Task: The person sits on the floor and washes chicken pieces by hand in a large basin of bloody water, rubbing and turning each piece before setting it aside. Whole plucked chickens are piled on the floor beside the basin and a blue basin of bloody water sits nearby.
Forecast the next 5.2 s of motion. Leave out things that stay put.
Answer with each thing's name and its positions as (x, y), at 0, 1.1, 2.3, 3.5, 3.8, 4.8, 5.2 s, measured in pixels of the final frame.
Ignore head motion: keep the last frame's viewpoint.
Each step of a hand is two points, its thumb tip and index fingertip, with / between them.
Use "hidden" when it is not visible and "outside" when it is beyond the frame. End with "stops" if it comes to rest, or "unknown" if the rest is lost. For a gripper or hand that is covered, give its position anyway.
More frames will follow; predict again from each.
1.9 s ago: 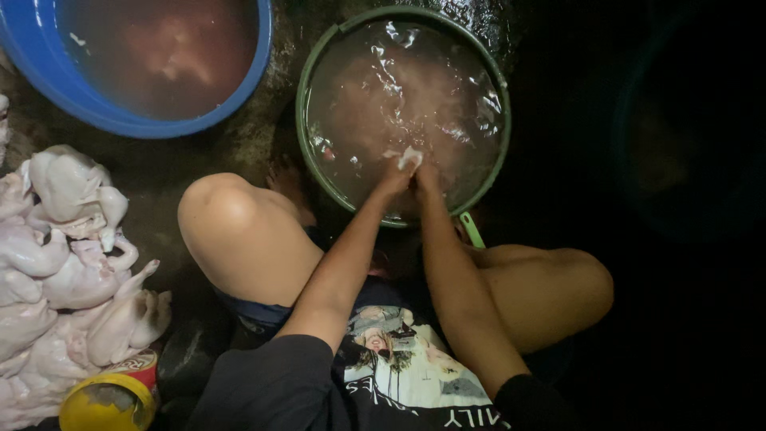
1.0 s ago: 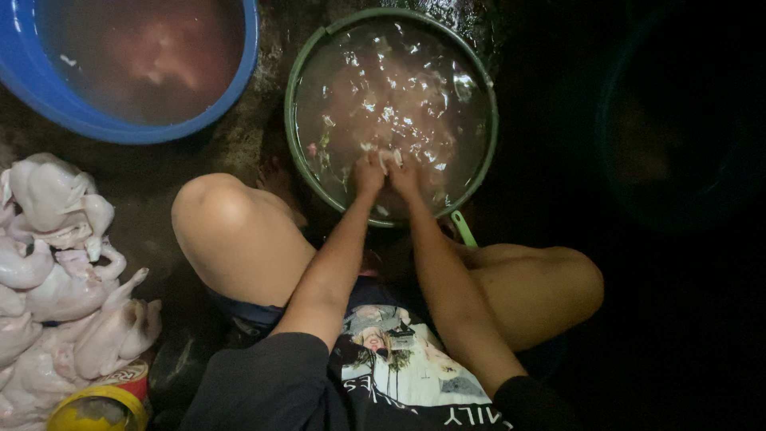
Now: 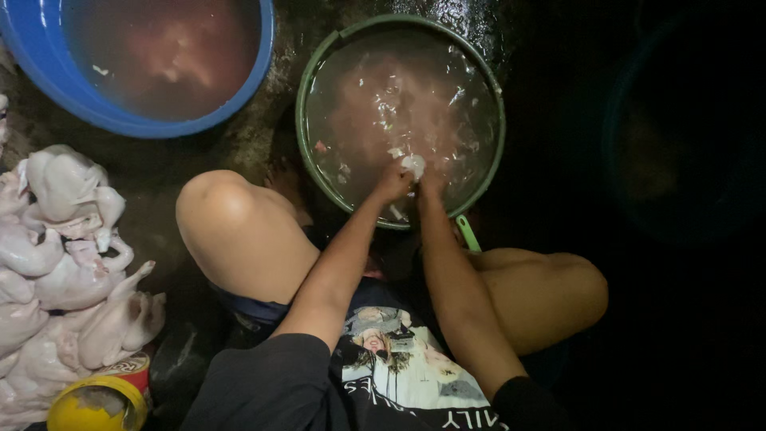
pale raw chicken piece: (412, 165) (402, 168) (357, 154) hidden hidden hidden hidden
left hand: (422, 164)/(422, 144) (420, 171)/(414, 160) (354, 129)/(352, 143) (402, 138)/(399, 155) (399, 136)/(398, 147) (413, 154)/(411, 149) (397, 147)/(415, 144)
right hand: (431, 138)/(434, 134) (405, 145)/(394, 161) (374, 154)/(383, 154) (418, 139)/(415, 150) (443, 143)/(437, 149) (407, 136)/(423, 133) (405, 137)/(426, 129)

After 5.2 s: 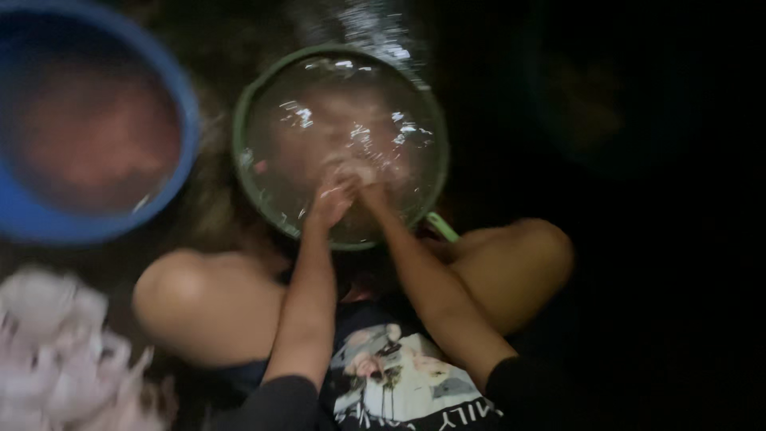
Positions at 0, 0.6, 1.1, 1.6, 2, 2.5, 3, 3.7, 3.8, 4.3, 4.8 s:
pale raw chicken piece: (352, 175) (357, 174) (347, 187) (359, 177) (361, 180) (362, 181) (359, 187) (365, 163) (359, 166) (355, 178) (362, 179)
left hand: (338, 163)/(356, 154) (346, 152)/(348, 153) (317, 153)/(317, 163) (369, 166)/(365, 165) (372, 179)/(371, 179) (366, 181)/(363, 173) (349, 165)/(357, 170) (310, 163)/(323, 161) (336, 162)/(345, 160) (338, 157)/(343, 158) (374, 170)/(358, 159)
right hand: (340, 150)/(360, 136) (358, 153)/(349, 157) (333, 187)/(333, 173) (350, 164)/(346, 169) (349, 174)/(347, 168) (349, 170)/(347, 167) (358, 152)/(344, 158) (392, 136)/(376, 132) (381, 143)/(367, 135) (362, 156)/(352, 145) (370, 148)/(360, 171)

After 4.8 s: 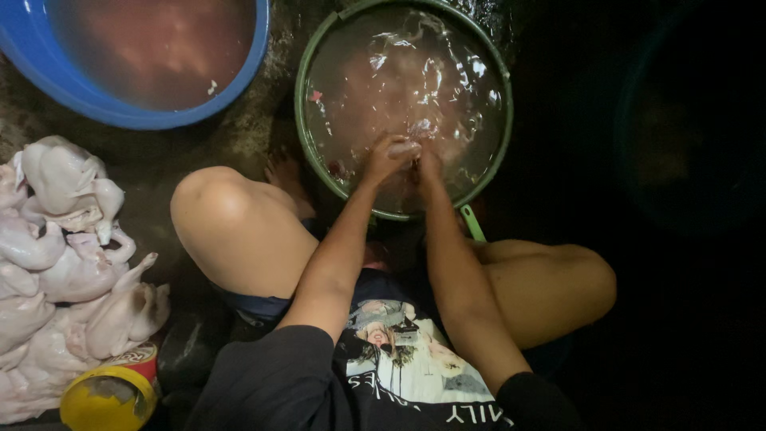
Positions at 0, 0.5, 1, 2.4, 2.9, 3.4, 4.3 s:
pale raw chicken piece: hidden hidden hidden hidden (407, 157) (411, 152) (400, 143)
left hand: (424, 143)/(410, 126) (410, 135)/(414, 132) (403, 137)/(405, 136) (410, 135)/(410, 137) (412, 133)/(411, 131) (435, 164)/(432, 149) (420, 152)/(407, 126)
right hand: (426, 119)/(407, 140) (439, 122)/(429, 130) (444, 130)/(426, 138) (410, 127)/(401, 137) (421, 127)/(408, 128) (437, 128)/(418, 123) (434, 127)/(416, 124)

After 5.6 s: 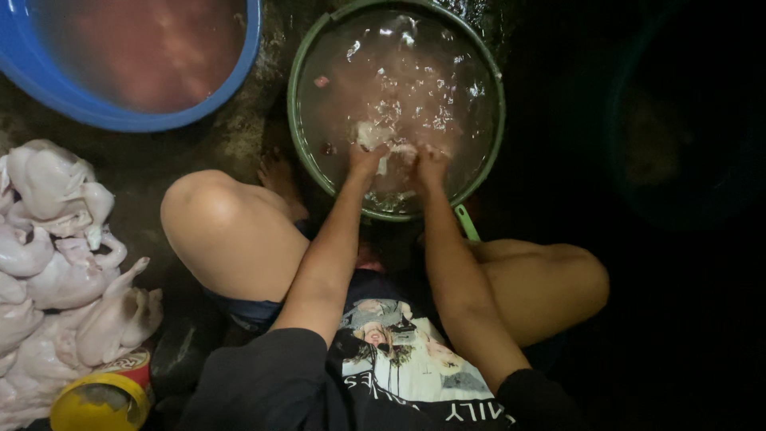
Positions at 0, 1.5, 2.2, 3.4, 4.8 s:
pale raw chicken piece: (378, 140) (395, 155) (394, 164) (370, 141) hidden
left hand: (395, 138)/(385, 128) (398, 132)/(409, 144) (409, 151)/(409, 163) (371, 123)/(383, 131) (414, 156)/(417, 158)
right hand: (414, 124)/(412, 127) (416, 135)/(408, 130) (411, 120)/(387, 143) (448, 127)/(453, 117) (495, 100)/(481, 96)

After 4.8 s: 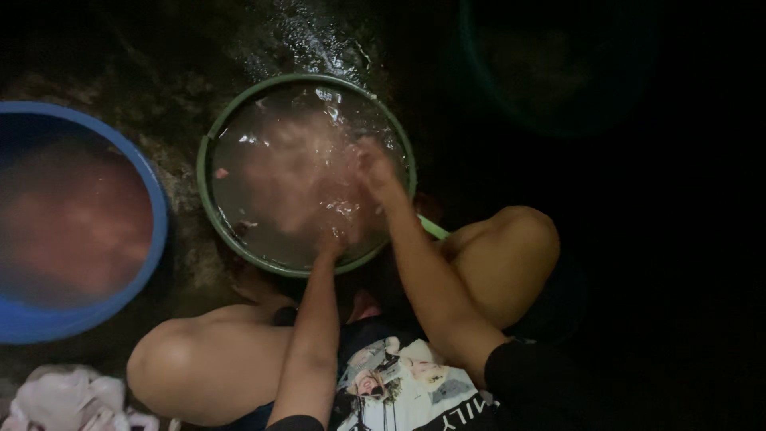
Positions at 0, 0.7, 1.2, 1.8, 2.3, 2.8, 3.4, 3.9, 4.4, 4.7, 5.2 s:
left hand: (345, 199)/(351, 198) (334, 192)/(332, 184) (312, 192)/(313, 203) (307, 192)/(310, 190) (323, 192)/(321, 187) (318, 196)/(317, 192) (337, 194)/(334, 188) (334, 197)/(324, 190) (331, 200)/(327, 193) (314, 195)/(315, 193) (329, 194)/(324, 190)
right hand: (372, 124)/(359, 127) (320, 182)/(332, 167) (307, 199)/(307, 205) (310, 193)/(302, 180) (313, 191)/(307, 179) (319, 197)/(314, 189) (325, 184)/(320, 179) (325, 186)/(323, 191) (333, 176)/(314, 190) (317, 196)/(310, 190) (320, 196)/(317, 188)

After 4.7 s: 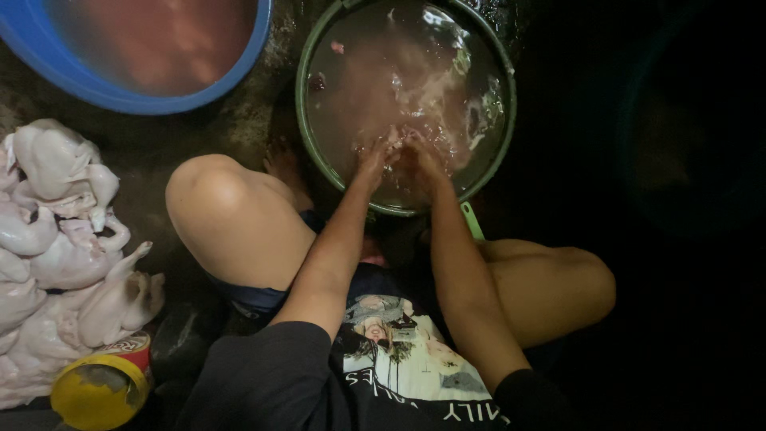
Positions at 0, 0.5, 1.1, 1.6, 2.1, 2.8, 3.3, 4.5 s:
pale raw chicken piece: (400, 140) (399, 139) (398, 142) (407, 142) (403, 141) (403, 139) (404, 142) (415, 155)
left hand: (394, 125)/(392, 124) (408, 134)/(404, 127) (406, 134)/(402, 131) (419, 142)/(412, 136) (405, 131)/(407, 133) (409, 132)/(406, 132) (413, 141)/(409, 134) (422, 142)/(418, 132)
right hand: (400, 128)/(394, 117) (400, 130)/(401, 120) (399, 133)/(403, 128) (423, 125)/(422, 123) (448, 104)/(448, 101) (397, 133)/(394, 126) (399, 130)/(396, 134) (419, 124)/(418, 131)

